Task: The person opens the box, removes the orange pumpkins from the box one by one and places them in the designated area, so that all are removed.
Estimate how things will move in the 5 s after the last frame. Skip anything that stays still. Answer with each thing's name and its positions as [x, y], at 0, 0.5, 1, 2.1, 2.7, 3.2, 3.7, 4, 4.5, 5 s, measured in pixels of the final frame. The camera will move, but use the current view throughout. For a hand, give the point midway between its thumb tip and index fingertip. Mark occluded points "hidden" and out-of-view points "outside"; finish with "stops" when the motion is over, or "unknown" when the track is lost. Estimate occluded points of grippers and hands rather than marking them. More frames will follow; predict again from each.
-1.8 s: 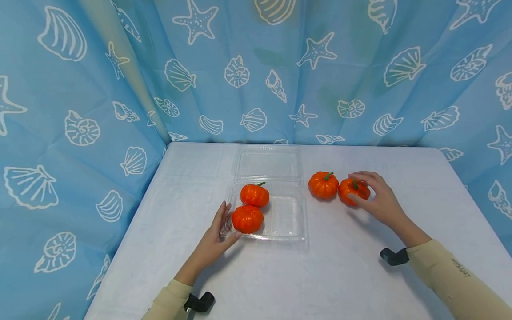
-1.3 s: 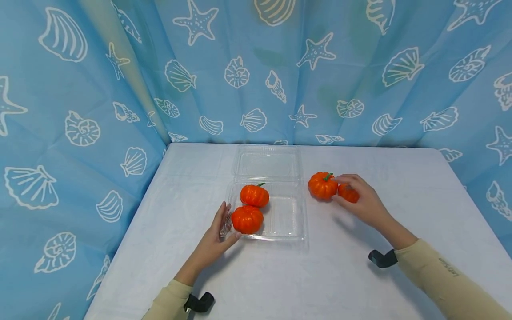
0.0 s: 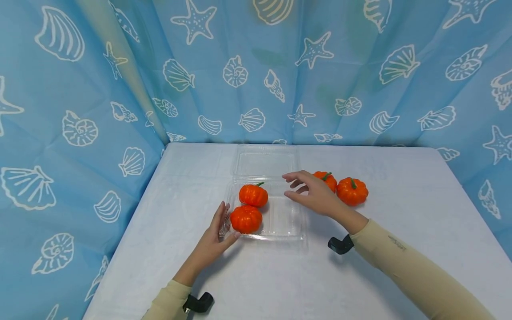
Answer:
small orange pumpkin: [253, 196] [253, 196] [253, 196] [253, 196] [253, 196] [254, 196] [255, 196] [257, 196] [260, 196] [265, 194]
right hand: [286, 185] [275, 180] [265, 186] [258, 191] [258, 192] [259, 192] [261, 193] [262, 193] [265, 194] [270, 193]

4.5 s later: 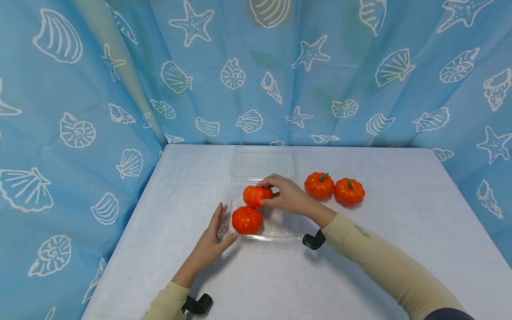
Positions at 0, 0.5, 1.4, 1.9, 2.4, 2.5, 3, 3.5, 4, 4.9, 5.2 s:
small orange pumpkin: [258, 196] [263, 194] [282, 191] [291, 189] [302, 192] [303, 193] [317, 200] [320, 211] [320, 212] [318, 212] [318, 216]
right hand: [263, 194] [268, 194] [288, 192] [299, 193] [308, 197] [310, 197] [324, 205] [327, 214] [325, 217] [326, 215] [324, 209]

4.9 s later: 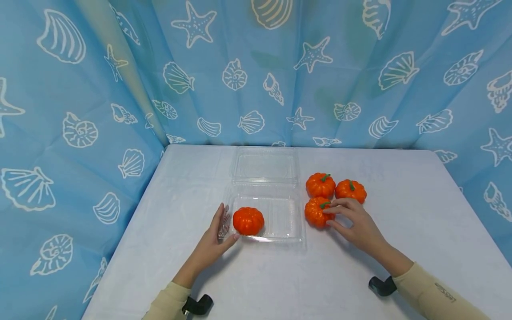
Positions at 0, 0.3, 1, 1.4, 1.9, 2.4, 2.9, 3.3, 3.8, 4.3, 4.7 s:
small orange pumpkin: [248, 221] [248, 221] [248, 221] [248, 221] [248, 221] [248, 221] [248, 221] [249, 221] [251, 220] [259, 216] [267, 215]
right hand: [327, 216] [325, 210] [301, 199] [288, 195] [272, 194] [255, 196] [246, 210] [246, 218] [251, 219] [260, 214] [264, 211]

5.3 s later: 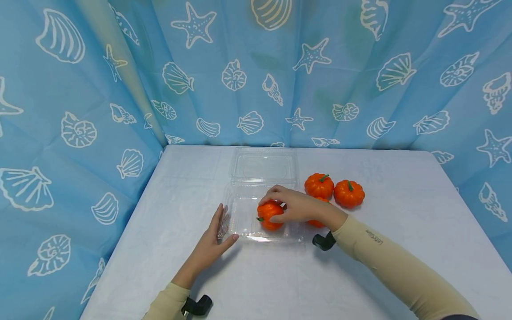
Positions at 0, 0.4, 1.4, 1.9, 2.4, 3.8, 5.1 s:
small orange pumpkin: [271, 216] [274, 216] [274, 212] [279, 207] [288, 202] [344, 202] [351, 219]
right hand: [269, 211] [274, 212] [278, 209] [284, 204] [296, 198] [353, 200] [361, 215]

